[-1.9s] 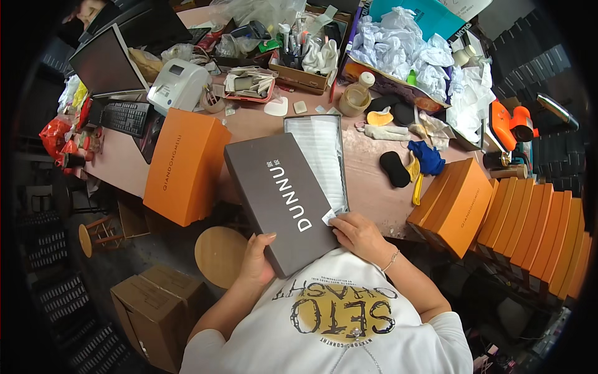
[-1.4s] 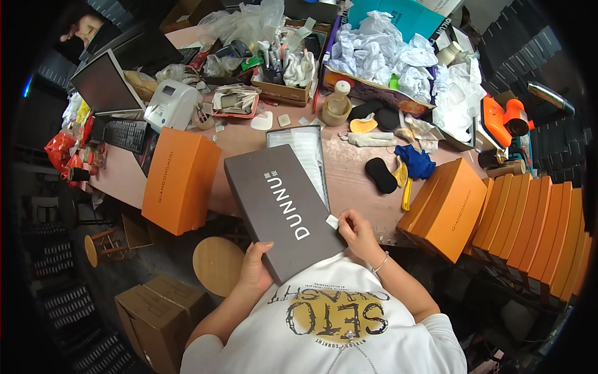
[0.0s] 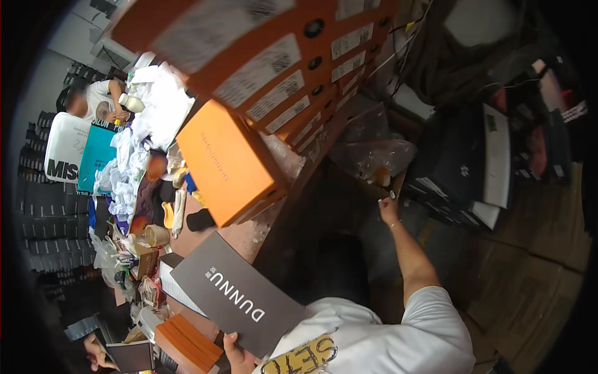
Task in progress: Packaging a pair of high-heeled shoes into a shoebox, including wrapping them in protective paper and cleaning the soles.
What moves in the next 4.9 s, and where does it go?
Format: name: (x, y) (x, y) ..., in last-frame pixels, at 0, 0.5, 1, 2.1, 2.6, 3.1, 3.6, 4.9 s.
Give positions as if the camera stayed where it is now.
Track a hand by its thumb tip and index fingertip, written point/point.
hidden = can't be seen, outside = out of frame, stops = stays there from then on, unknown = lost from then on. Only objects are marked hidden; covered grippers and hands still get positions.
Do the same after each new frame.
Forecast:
gray DUNNU shoebox lid: (238, 295) (247, 290) (156, 349) (159, 320) stops
gray shoebox base: (178, 279) (178, 279) (178, 279) (180, 291) (158, 303) stops
white ribbed wrapping sheet: (175, 282) (175, 282) (175, 282) (174, 291) (187, 307) (194, 300) (185, 270) (205, 274)
white tissue paper: hidden hidden hidden hidden (133, 314) (133, 314) (133, 314) (168, 259)
left hand: (234, 332)/(237, 314) (247, 332)/(245, 320) (198, 357)/(191, 355) (238, 293)/(232, 285) (190, 304)/(184, 300) (207, 299)/(192, 294) (201, 288)/(211, 280) (210, 308)/(209, 308)
right hand: (379, 201)/(381, 202) (377, 194)/(383, 185) (286, 267)/(285, 263) (200, 309)/(196, 308) (203, 302)/(193, 296) (195, 264)/(182, 252) (169, 246)/(165, 244) (187, 250)/(179, 243)

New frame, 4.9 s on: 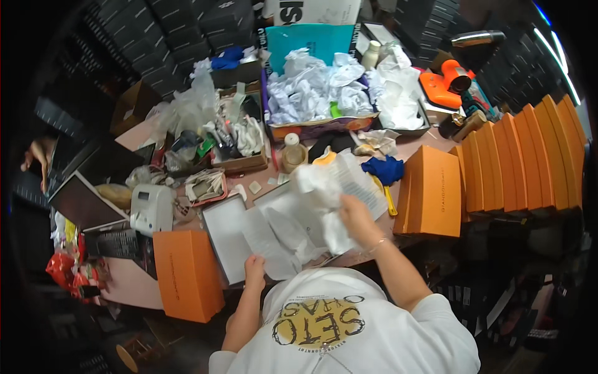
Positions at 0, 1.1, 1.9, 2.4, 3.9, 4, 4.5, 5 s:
gray shoebox base: (290, 223) (290, 223) (291, 230) (297, 225) (257, 237) stops
white ribbed wrapping sheet: (294, 229) (285, 232) (292, 228) (299, 223) (300, 206) stops
white tissue paper: (322, 198) (392, 191) (392, 191) (392, 191) hidden hidden hidden hidden
pink glitter high-heeled shoe: hidden hidden (288, 220) (288, 220) (320, 217) (319, 216) (291, 237) (297, 239)
translucent white shoe bag: hidden hidden (287, 218) (287, 218) (261, 230) (239, 236) (250, 250) (250, 250)
small white paper wad: hidden hidden hidden hidden hidden (303, 214) (275, 224) (306, 229)
left hand: (263, 258)/(263, 258) (229, 255)/(233, 254) (274, 238)/(268, 234) (269, 231)/(284, 225) (208, 241)/(220, 239) (199, 241)/(200, 238) (269, 229)/(297, 225) (266, 234)/(299, 224)
right hand: (343, 209)/(340, 196) (304, 245)/(308, 234) (326, 233)/(328, 215) (321, 231)/(327, 217) (341, 226)/(341, 208) (344, 226)/(346, 208) (314, 265)/(306, 241) (313, 228)/(306, 224)

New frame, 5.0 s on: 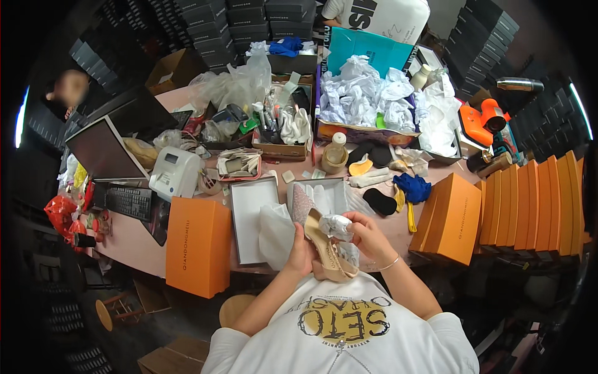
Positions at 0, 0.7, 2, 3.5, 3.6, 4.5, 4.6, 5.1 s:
pink glitter high-heeled shoe: (320, 236) (324, 235) (243, 230) stops
pink glitter high-heeled shoe: hidden hidden (331, 225) (323, 233) (320, 236) (320, 227) (323, 227) (320, 231)
translucent white shoe bag: hidden hidden (313, 207) (333, 195) stops
small white paper wad: (336, 226) (321, 221) hidden hidden hidden hidden hidden hidden
crumpled white stuffing paper: hidden hidden hidden (317, 210) (315, 213) (354, 216) (353, 215) (331, 229)
left hand: (295, 223)/(326, 221) (313, 226)/(330, 223) (279, 193)/(296, 188) (319, 217)/(327, 215) (317, 223)/(325, 219) (326, 226)/(318, 209) (329, 227)/(319, 208) (331, 233)/(321, 213)
right hand: (344, 226)/(337, 221) (330, 233)/(322, 223) (347, 231)/(354, 209) (362, 259)/(357, 248) (362, 252)/(358, 240) (358, 212)/(349, 203) (350, 217)/(347, 205) (335, 238)/(332, 236)

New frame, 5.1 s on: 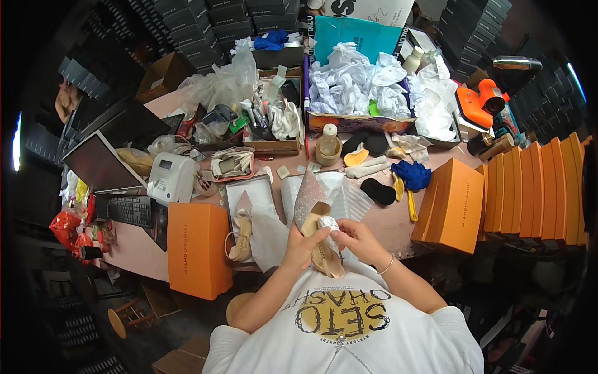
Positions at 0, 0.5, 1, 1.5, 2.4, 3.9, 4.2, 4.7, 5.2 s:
pink glitter high-heeled shoe: (317, 227) (320, 230) (314, 236) (318, 233) (317, 230) (301, 206) stops
crumpled white stuffing paper: (328, 224) (335, 234) (327, 235) (321, 225) (316, 212) (321, 227) (327, 239) (310, 233) (314, 212)
left hand: (327, 229)/(316, 208) (329, 235)/(326, 216) (321, 229)/(320, 219) (306, 219)/(320, 214) (299, 212)/(319, 213) (317, 232)/(325, 221) (317, 234)/(324, 235) (292, 216)/(300, 219) (320, 235)/(313, 228)
right hand: (332, 234)/(329, 231) (345, 226)/(336, 233) (337, 230)/(332, 232) (329, 237)/(327, 229) (326, 220)/(324, 211) (340, 223)/(335, 218) (342, 233)/(332, 227) (340, 252)/(334, 242) (323, 224)/(325, 216)

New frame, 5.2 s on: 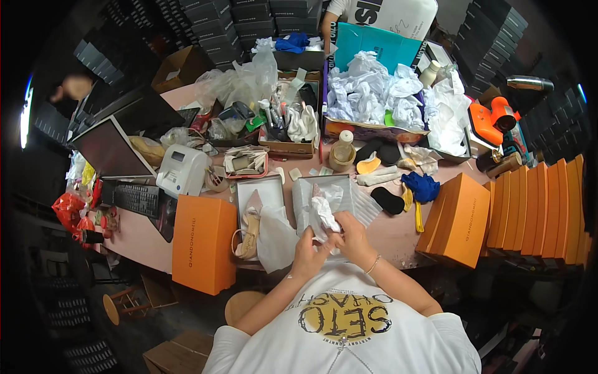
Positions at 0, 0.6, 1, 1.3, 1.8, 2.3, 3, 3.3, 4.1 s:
crumpled white stuffing paper: (325, 215) (321, 234) (327, 209) (324, 207) (319, 232) (302, 231) (306, 232) (323, 227) (347, 207)
left hand: (330, 238)/(323, 231) (282, 221)/(292, 217) (297, 231)/(303, 225) (309, 241)/(313, 232) (259, 221)/(261, 216) (259, 223)/(257, 222) (318, 235)/(320, 229) (269, 214)/(276, 212) (315, 239)/(311, 221)
right hand: (333, 227)/(336, 219) (361, 226)/(351, 225) (352, 223)/(348, 216) (337, 219)/(338, 206) (385, 214)/(380, 212) (355, 215)/(352, 198) (366, 208)/(360, 214) (377, 216)/(384, 209) (317, 221)/(314, 216)

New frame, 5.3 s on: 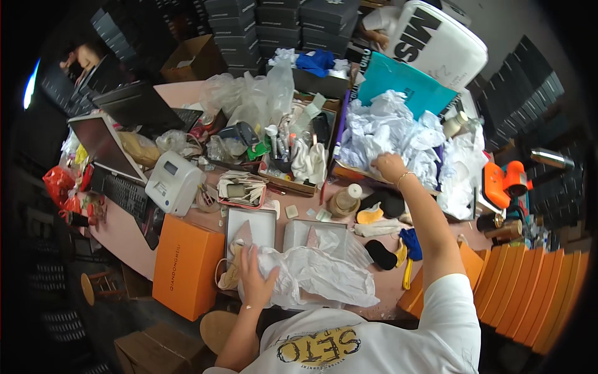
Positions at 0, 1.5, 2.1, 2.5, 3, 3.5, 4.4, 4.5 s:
crumpled white stuffing paper: (320, 276) (333, 254) (347, 281) (339, 252) (304, 298) (325, 289) stops
left hand: (279, 271)/(258, 247) (315, 273)/(321, 262) (314, 277)/(324, 267) (326, 298)/(321, 257) (264, 254)/(310, 257) (312, 291)/(322, 272) (315, 286)/(321, 270) (313, 289)/(321, 275)
right hand: (377, 168)/(374, 165) (332, 278)/(341, 265) (372, 293)/(397, 239) (355, 247)/(356, 238) (338, 313)/(314, 308) (339, 299)/(335, 277) (329, 306)/(327, 290) (335, 300)/(332, 284)

